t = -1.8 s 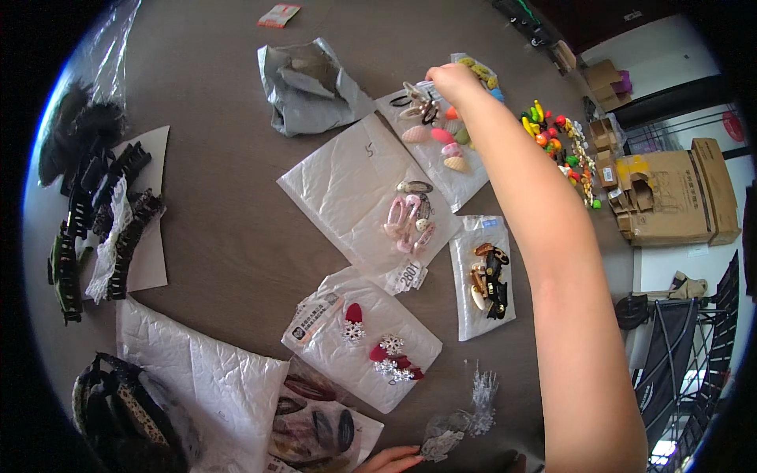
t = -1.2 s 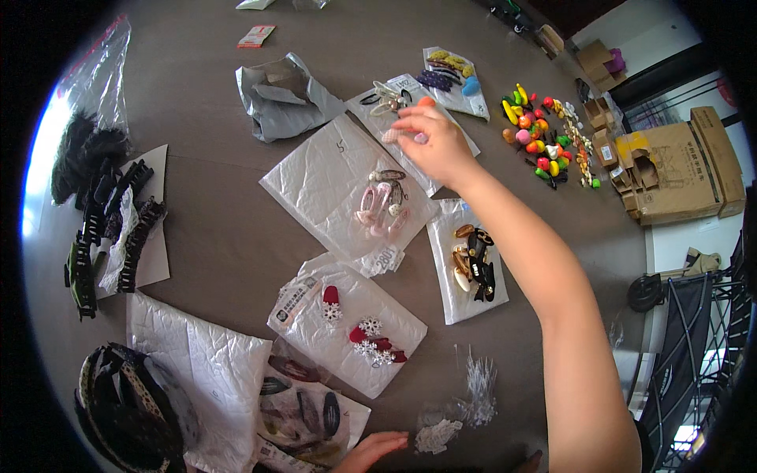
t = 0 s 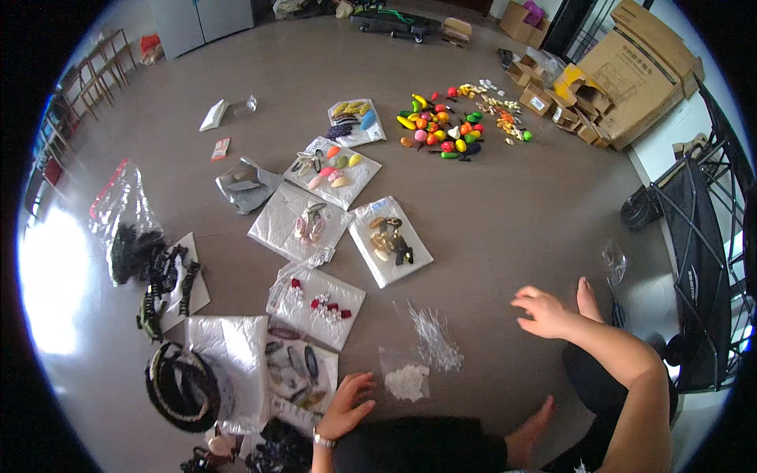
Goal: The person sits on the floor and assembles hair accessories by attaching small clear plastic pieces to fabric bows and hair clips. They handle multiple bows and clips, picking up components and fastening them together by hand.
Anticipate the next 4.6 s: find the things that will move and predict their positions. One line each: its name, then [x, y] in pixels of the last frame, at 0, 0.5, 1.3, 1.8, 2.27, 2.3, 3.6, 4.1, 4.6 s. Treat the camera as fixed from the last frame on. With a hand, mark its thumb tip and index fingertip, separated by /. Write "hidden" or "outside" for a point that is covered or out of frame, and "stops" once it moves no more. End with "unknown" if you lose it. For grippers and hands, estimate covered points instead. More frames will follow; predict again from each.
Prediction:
left hand: [372, 403]/[370, 376] [402, 445]/[387, 434] [397, 431]/[376, 416] [396, 420]/[377, 407] [416, 397]/[415, 363] [417, 395]/[416, 362] [440, 389]/[449, 364] [484, 375]/[494, 355] [458, 415]/[458, 399]
right hand: [521, 324]/[516, 305] [593, 348]/[590, 331] unknown

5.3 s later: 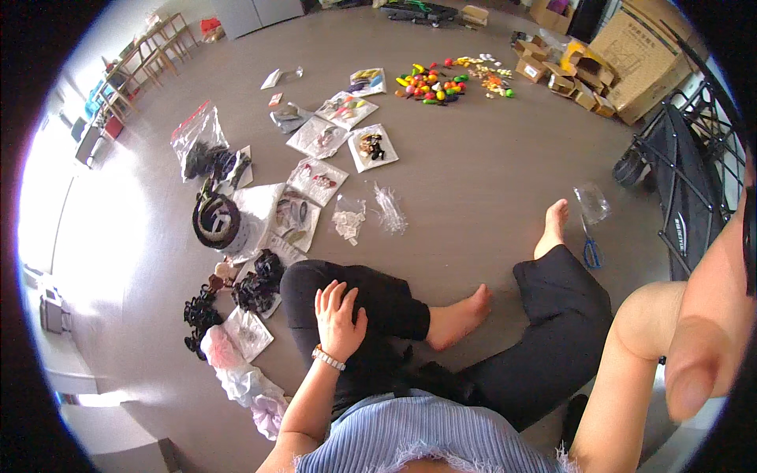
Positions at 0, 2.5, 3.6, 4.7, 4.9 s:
stack of fabric headbands: [218, 220] [217, 220] [199, 242] [222, 234] [221, 231]
left hand: [358, 310]/[354, 291] [237, 239]/[223, 225] [221, 244]/[211, 238] [224, 228]/[218, 231] [232, 228]/[222, 232]
right hand: [635, 303]/[668, 206] [545, 152]/[532, 94] [570, 197]/[565, 176] [559, 202]/[557, 185] [558, 206]/[555, 187]

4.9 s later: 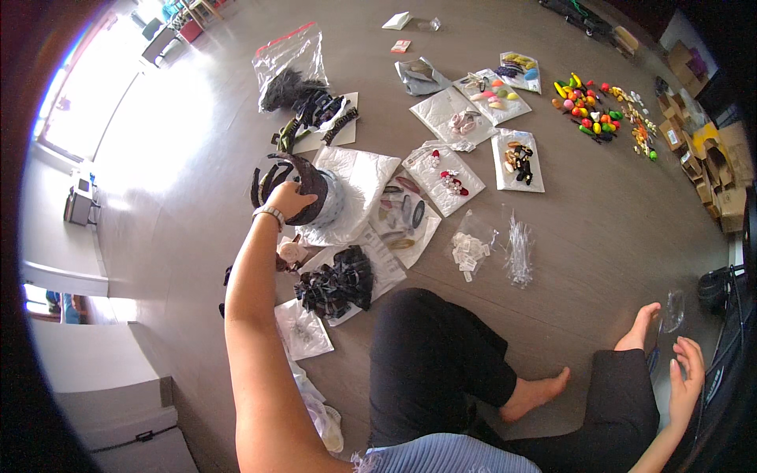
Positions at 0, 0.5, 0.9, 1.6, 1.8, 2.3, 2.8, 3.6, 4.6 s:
stack of fabric headbands: [296, 189] [297, 186] [296, 189] [301, 181] [302, 181] [288, 192] [301, 191] [308, 204] [308, 204]
white patterned bow claw clip: [336, 122] [336, 122] [336, 122] [336, 122] [336, 122] [336, 122] [336, 122] [338, 124] [570, 318]
light blue and navy bow claw clips: [324, 108] [324, 108] [324, 108] [324, 108] [324, 108] [324, 108] [324, 108] [336, 109] [591, 292]
left hand: [314, 199]/[299, 197] [304, 199]/[300, 192] [302, 198]/[300, 185] [320, 208]/[316, 205] [322, 209]/[318, 206] [300, 216]/[295, 204] [321, 210]/[310, 201] [343, 129]/[334, 107] [587, 300]/[581, 286]
right hand: [674, 364]/[681, 341] [666, 373]/[672, 350] [663, 372]/[669, 351] [655, 372]/[662, 350] [654, 374]/[661, 351] [651, 373]/[659, 349] [645, 366]/[650, 343] [563, 289]/[564, 278] [569, 305]/[589, 283]

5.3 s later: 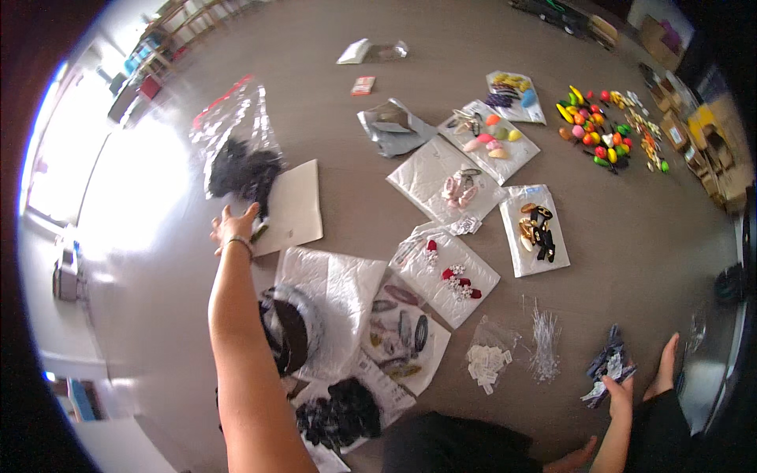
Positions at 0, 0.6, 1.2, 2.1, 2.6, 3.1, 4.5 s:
green and brown bow claw clips: [257, 227] [243, 218] [533, 354] [592, 362] [593, 356] [602, 360] [623, 394]
white patterned bow claw clip: [607, 381] [606, 379] [611, 358] [653, 355] [650, 363] stops
light blue and navy bow claw clips: [610, 351] [610, 351] [613, 342] [629, 337] stops
dark blue bow claw clip: [260, 189] [247, 194] [570, 365] [604, 407] stops
left hand: [255, 206]/[227, 208] [249, 216]/[236, 224] [521, 367]/[528, 348] [559, 419]/[560, 404] [563, 416]/[564, 401] [571, 430]/[570, 417] [604, 425]/[604, 417]
right hand: [605, 381]/[624, 356] [602, 378]/[621, 357] [607, 361]/[621, 342] [641, 367]/[654, 356] [590, 367]/[605, 351] [602, 390]/[626, 361] [629, 402]/[613, 389]

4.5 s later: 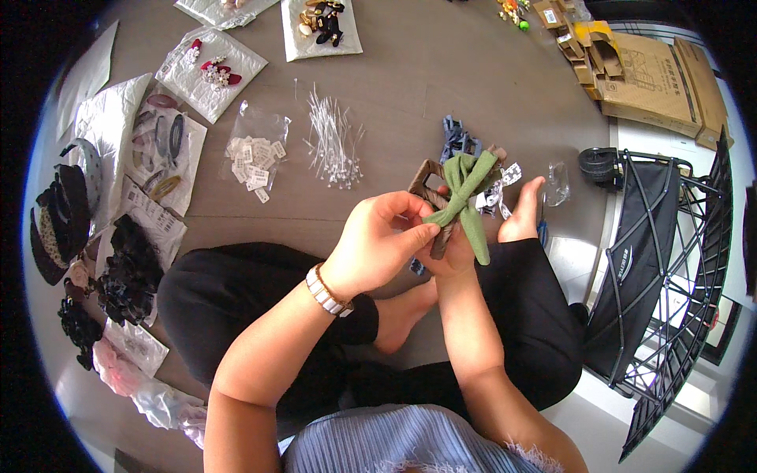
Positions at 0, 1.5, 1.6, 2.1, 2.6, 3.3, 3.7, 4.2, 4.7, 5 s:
green and brown bow claw clips: [458, 201] [422, 153] stops
clear plastic tag fastener: hidden [336, 140] [337, 138] [331, 139] [330, 138] [336, 144] [333, 146] [342, 145] [353, 140] [357, 134]
small white label tag: hidden hidden hidden hidden hidden [267, 167] [310, 134] [337, 166] [344, 162] [346, 160]
left hand: [433, 233]/[430, 222] [338, 185]/[339, 178] [276, 172]/[277, 167] [254, 188]/[247, 187] [251, 183]/[236, 179] [266, 162]/[262, 163] [303, 130]/[305, 129] [334, 171]/[334, 168] [338, 164]/[340, 163] [338, 160]/[338, 160]
right hand: [468, 210]/[439, 189] [335, 138]/[340, 141] [339, 137]/[344, 141] [333, 140]/[333, 141] [332, 137]/[331, 136] [339, 139]/[336, 141] [333, 145]/[336, 145] [347, 136]/[346, 136] [357, 134]/[356, 141] [362, 129]/[358, 139]

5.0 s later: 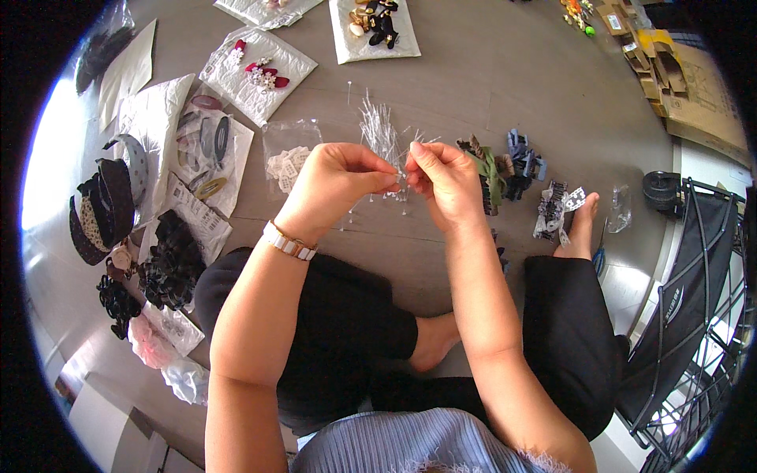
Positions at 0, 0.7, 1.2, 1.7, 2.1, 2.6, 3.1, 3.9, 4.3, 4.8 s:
clear plastic tag fastener: [412, 149] [406, 188] [398, 177] [411, 186] [435, 183] [425, 188] [425, 188] [419, 198] stops
small white label tag: [397, 177] [384, 150] [392, 161] [400, 177] [402, 178] [405, 183] [406, 181] [410, 192] [410, 187] [449, 234]
left hand: [390, 177]/[390, 177] [375, 149]/[383, 138] [388, 169]/[389, 162] [394, 179]/[395, 173] [395, 190]/[406, 171] [402, 198]/[412, 177] [402, 201]/[412, 177] [404, 208]/[415, 185] [406, 197]/[415, 184] [384, 167]/[390, 167]
right hand: [417, 145]/[412, 154] [412, 184]/[409, 189] [403, 178]/[400, 173] [415, 183]/[408, 179] [436, 193]/[429, 183] [427, 193]/[427, 181] [433, 195]/[434, 191] [421, 204]/[425, 199] [418, 191]/[415, 190] [444, 221]/[437, 201]

